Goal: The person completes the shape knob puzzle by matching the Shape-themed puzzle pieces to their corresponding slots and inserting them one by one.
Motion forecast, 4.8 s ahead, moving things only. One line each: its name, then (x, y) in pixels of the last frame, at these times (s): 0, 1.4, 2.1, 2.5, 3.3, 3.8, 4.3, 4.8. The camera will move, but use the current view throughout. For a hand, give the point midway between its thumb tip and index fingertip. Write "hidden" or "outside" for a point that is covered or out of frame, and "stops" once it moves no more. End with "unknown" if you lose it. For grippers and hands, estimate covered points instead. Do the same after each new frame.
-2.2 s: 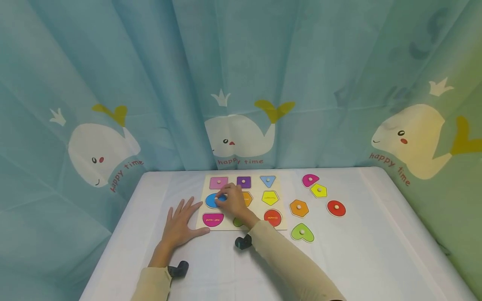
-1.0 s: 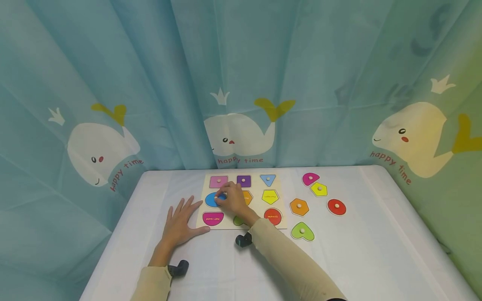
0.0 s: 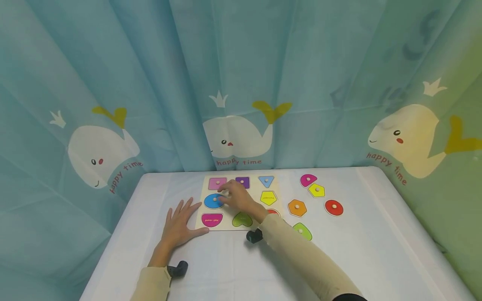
orange hexagon puzzle piece: (297, 208) (297, 208) (297, 206) (297, 206) (297, 206) (297, 206) (294, 202) (283, 192)
right hand: (218, 197) (278, 194) (297, 203) (296, 206) (296, 207) (296, 207) (294, 202) (282, 192)

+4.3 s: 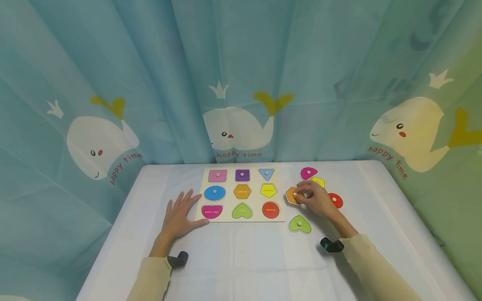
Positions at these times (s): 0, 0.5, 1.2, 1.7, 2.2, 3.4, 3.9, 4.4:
orange hexagon puzzle piece: (294, 196) (283, 186) (263, 181) (250, 184) (244, 188) stops
right hand: (294, 196) (283, 186) (261, 181) (249, 184) (243, 189) (241, 192) stops

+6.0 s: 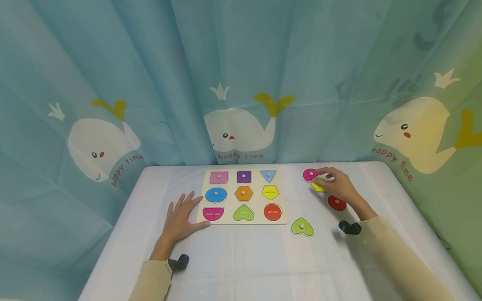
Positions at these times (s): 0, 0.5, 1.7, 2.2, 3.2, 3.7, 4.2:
yellow pentagon puzzle piece: (319, 186) (320, 185) (319, 186) (319, 186) (310, 178) (293, 179) (277, 185)
right hand: (315, 178) (320, 184) (321, 185) (322, 184) (313, 178) (294, 178) (277, 185)

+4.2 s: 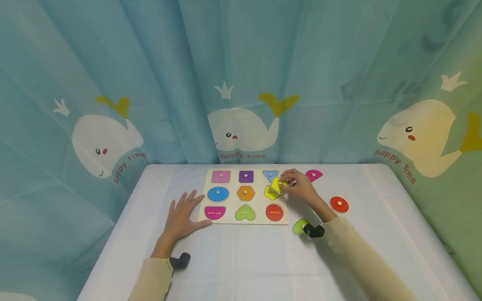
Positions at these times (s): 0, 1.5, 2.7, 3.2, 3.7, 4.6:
right hand: (280, 185) (271, 193) (272, 193) (284, 179) (309, 172) (315, 177)

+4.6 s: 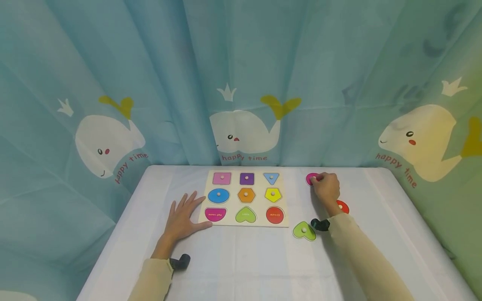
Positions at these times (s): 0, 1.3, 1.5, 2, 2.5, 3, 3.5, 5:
magenta semicircle puzzle piece: (313, 178) (310, 179) (309, 180) (308, 179) (286, 179) (257, 189) (228, 202) (216, 214)
right hand: (316, 180) (311, 179) (311, 180) (310, 180) (288, 178) (258, 187) (228, 201) (213, 212)

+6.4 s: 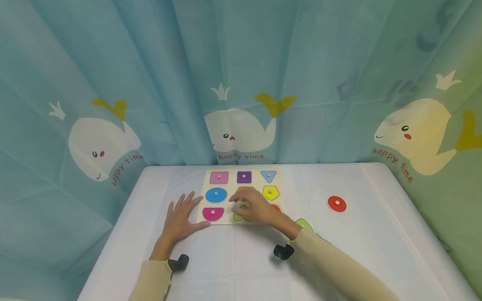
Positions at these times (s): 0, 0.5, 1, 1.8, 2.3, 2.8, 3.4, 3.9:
right hand: (231, 207) (262, 206) (285, 215) (301, 227) (302, 229) (301, 229) (301, 229) (300, 226)

